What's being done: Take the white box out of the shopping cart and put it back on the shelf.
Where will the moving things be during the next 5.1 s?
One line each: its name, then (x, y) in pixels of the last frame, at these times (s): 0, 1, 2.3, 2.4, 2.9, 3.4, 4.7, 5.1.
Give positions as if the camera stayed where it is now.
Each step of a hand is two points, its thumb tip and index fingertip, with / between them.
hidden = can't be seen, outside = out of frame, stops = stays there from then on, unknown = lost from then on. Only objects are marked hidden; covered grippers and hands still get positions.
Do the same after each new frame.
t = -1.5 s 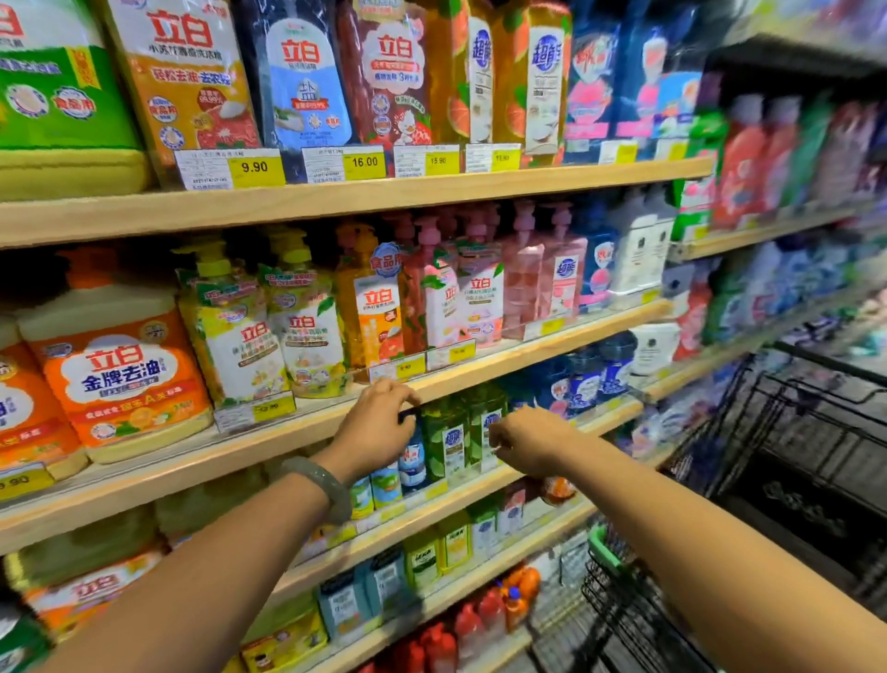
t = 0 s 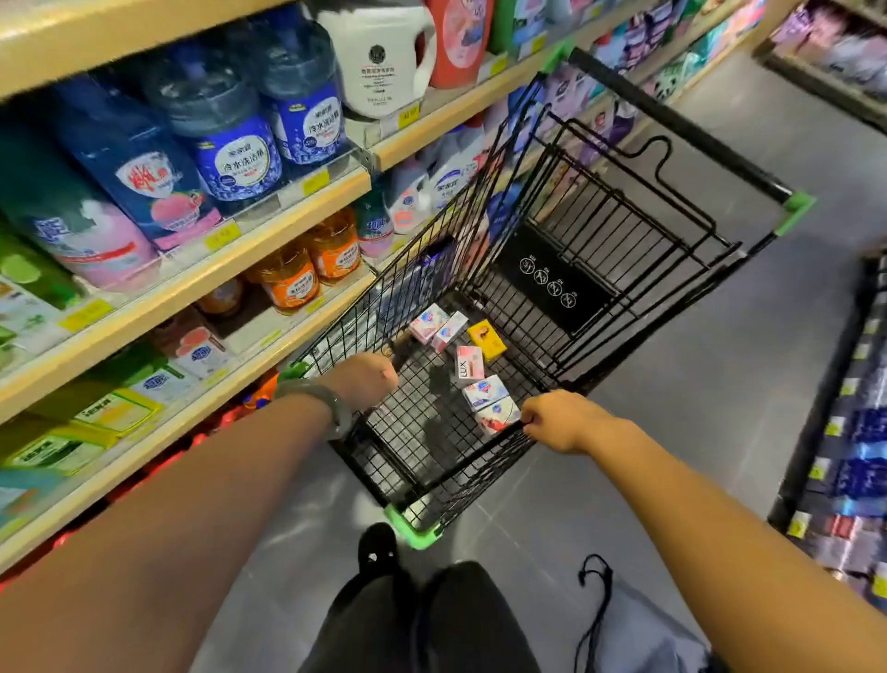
white and red Safeguard soap box: (498, 415) (498, 415) (453, 439) (436, 447) (218, 619) hidden hidden hidden
white and blue Safeguard soap box: (485, 393) (485, 393) (483, 395) (476, 387) (371, 444) outside hidden hidden
left hand: (386, 378)/(382, 395) (465, 413)/(461, 417) (454, 440)/(428, 450) (438, 442)/(409, 451) (207, 622)/(191, 624) unknown
right hand: (523, 424)/(528, 422) (506, 393)/(502, 390) (473, 396)/(486, 387) (467, 391)/(483, 380) (349, 446)/(367, 440) outside unknown

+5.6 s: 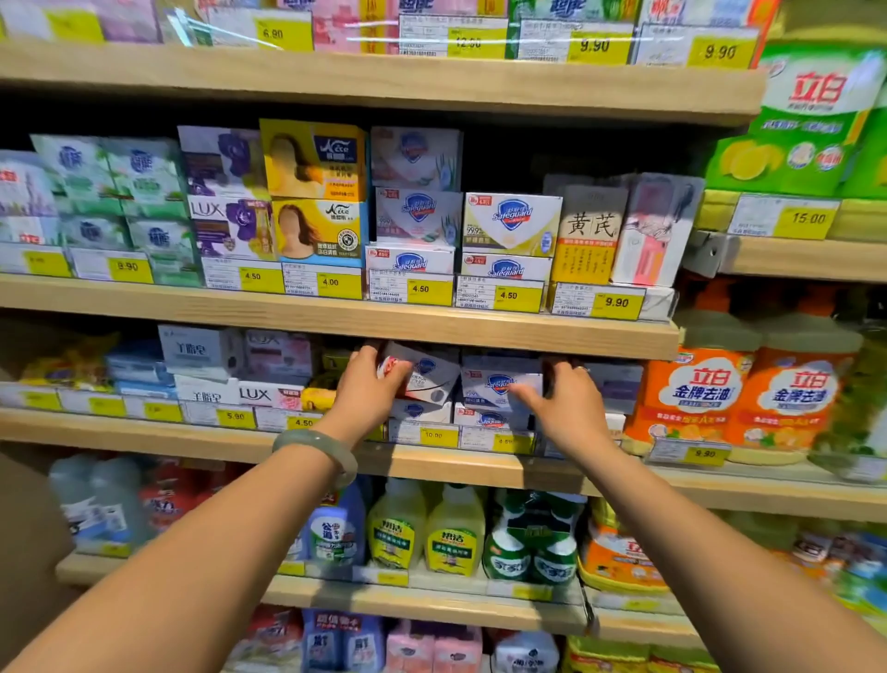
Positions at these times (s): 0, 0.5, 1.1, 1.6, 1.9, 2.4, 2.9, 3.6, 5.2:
white and blue Safeguard soap box: (502, 382) (493, 382) (483, 376) (495, 378) stops
left hand: (407, 362)/(387, 369) (403, 381)/(410, 360) (401, 390)/(422, 355) (441, 416)/(457, 358) (570, 497)/(590, 468) outside outside outside outside
right hand: (511, 383)/(543, 384) (524, 419)/(518, 380) (502, 432)/(503, 386) (523, 455)/(519, 397) (671, 565)/(673, 536) outside unknown

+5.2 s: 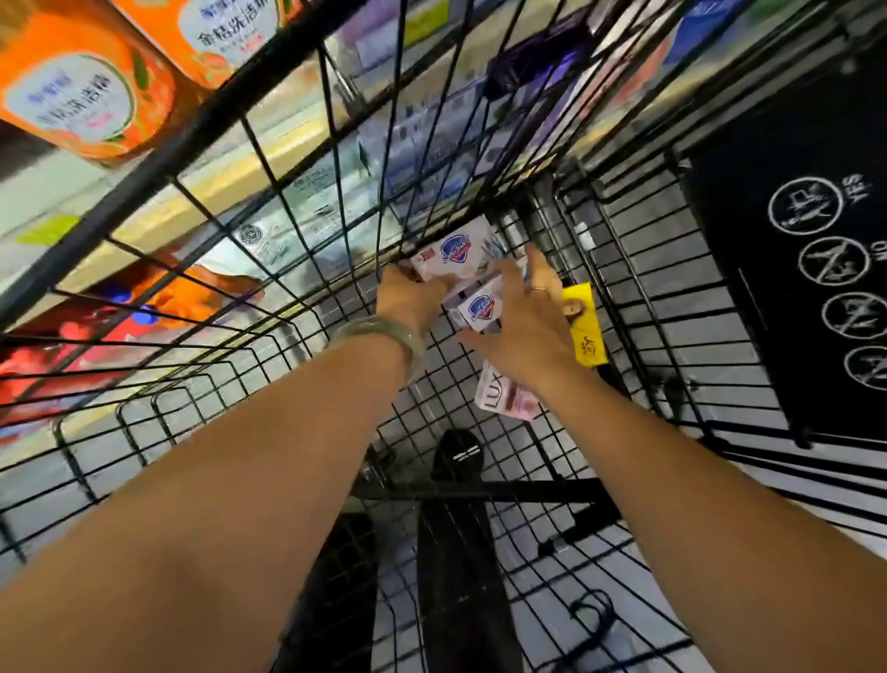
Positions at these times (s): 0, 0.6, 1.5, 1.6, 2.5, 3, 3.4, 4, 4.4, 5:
pink Safeguard aloe soap box: (457, 253) (405, 368) hidden hidden hidden hidden hidden hidden hidden hidden
pink Safeguard aloe soap box: (482, 301) (477, 394) hidden hidden hidden hidden hidden hidden hidden hidden
left hand: (456, 274)/(422, 279) (421, 381)/(377, 376) unknown
right hand: (462, 334)/(498, 254) (453, 438)/(497, 354) unknown

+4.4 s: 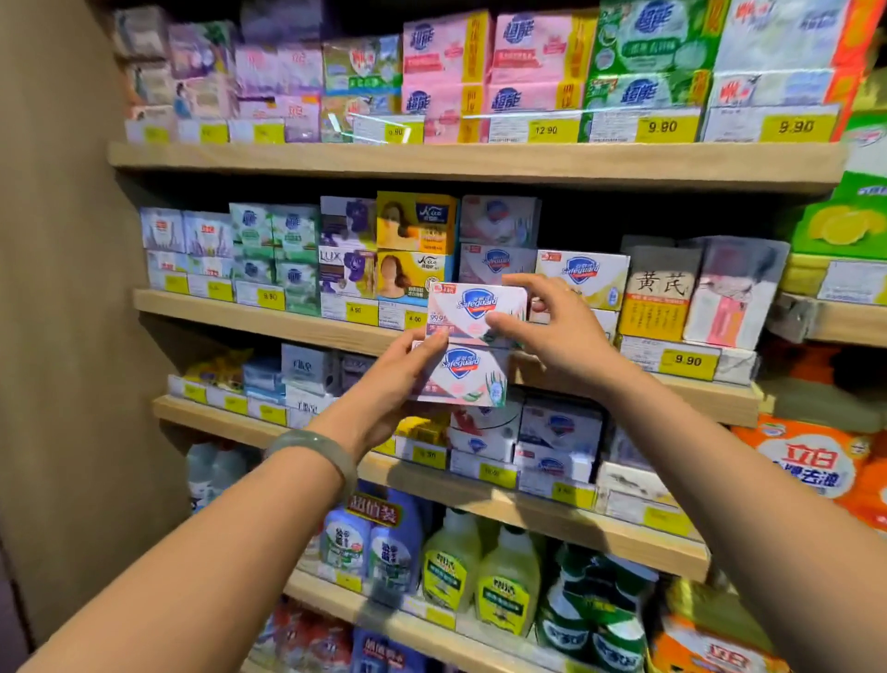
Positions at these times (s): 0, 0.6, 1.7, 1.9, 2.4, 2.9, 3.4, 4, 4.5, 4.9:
pink Safeguard aloe soap box: (477, 312) (423, 227) (413, 250) (425, 246) (425, 246) (425, 246) (425, 246) (425, 246) hidden hidden
pink Safeguard aloe soap box: (463, 373) (440, 355) (445, 332) (456, 302) (481, 228) (484, 216) (486, 216) (480, 215) hidden hidden
left hand: (450, 331)/(453, 337) (438, 319)/(441, 330) (439, 292)/(439, 305) (445, 265)/(438, 277) (457, 226)/(444, 217) (457, 242)/(447, 209) (468, 265)/(458, 218) (535, 374)/(542, 330) outside unknown
right hand: (485, 313)/(500, 279) (489, 253)/(501, 227) (475, 279)/(498, 261) (474, 285)/(504, 277) (510, 254)/(523, 234) (520, 251)/(528, 211) (524, 253)/(533, 207) (596, 350)/(600, 312) outside unknown

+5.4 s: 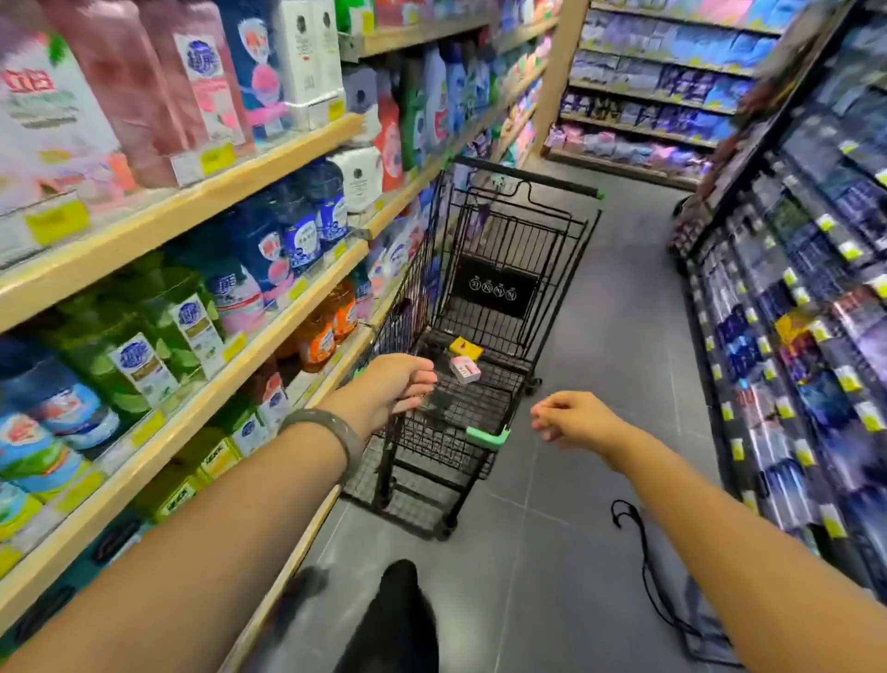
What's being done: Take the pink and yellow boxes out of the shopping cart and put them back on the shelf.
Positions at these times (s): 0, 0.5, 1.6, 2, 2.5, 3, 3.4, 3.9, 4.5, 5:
pink LUX soap box: (464, 369) (464, 369) (465, 363) (463, 365) (453, 371) (435, 361) (375, 474) outside hidden hidden
yellow soap box: (466, 348) (466, 348) (463, 350) (465, 350) (480, 371) (458, 355) (401, 435) (148, 637) hidden hidden
left hand: (429, 365)/(435, 369) (437, 289)/(441, 298) (477, 365)/(465, 378) (471, 368)/(459, 381) (460, 376)/(447, 382) (439, 363)/(423, 372) (379, 466)/(360, 495) outside unknown
right hand: (542, 411)/(536, 419) (520, 313)/(521, 323) (466, 353)/(475, 343) (460, 354)/(473, 352) (478, 373)/(481, 372) (462, 355)/(471, 350) (410, 444)/(407, 428) outside/(149, 611) unknown

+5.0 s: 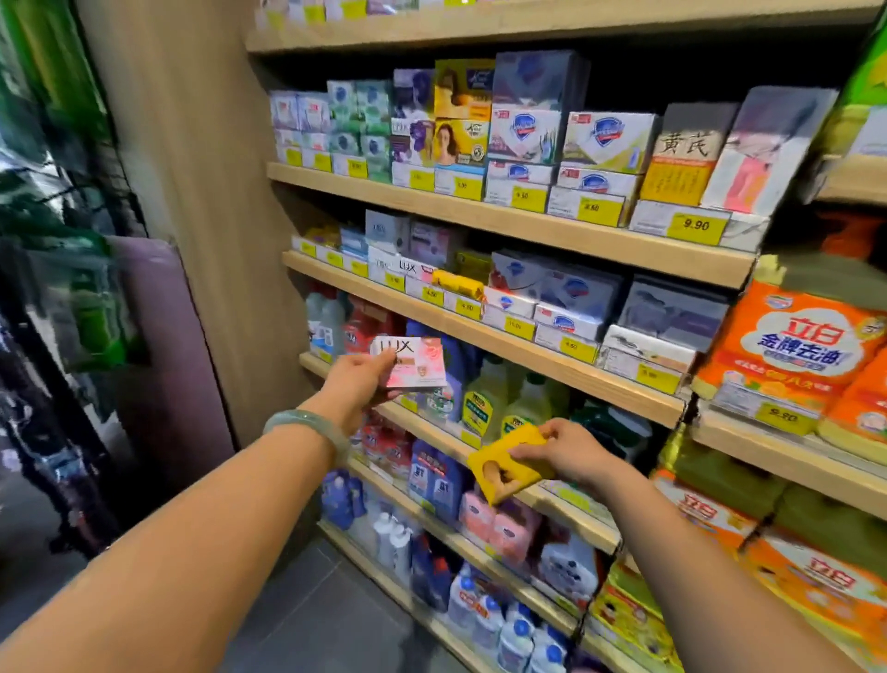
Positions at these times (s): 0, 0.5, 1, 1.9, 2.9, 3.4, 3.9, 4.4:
pink LUX soap box: (410, 362) (400, 283) (419, 242) (418, 238) stops
yellow soap box: (510, 463) (453, 346) (411, 282) (400, 282) (463, 270) stops
left hand: (394, 352)/(396, 369) (390, 284)/(383, 277) (403, 242)/(401, 231) (390, 266)/(406, 242) (433, 289)/(449, 261) (435, 293)/(448, 256) (443, 289)/(454, 247) (447, 295)/(454, 247)
right hand: (508, 452)/(530, 441) (445, 325)/(457, 329) (408, 268)/(419, 259) (393, 267)/(412, 264) (463, 278)/(485, 278) (468, 277)/(482, 268) (483, 292)/(494, 261) (485, 304)/(493, 261)

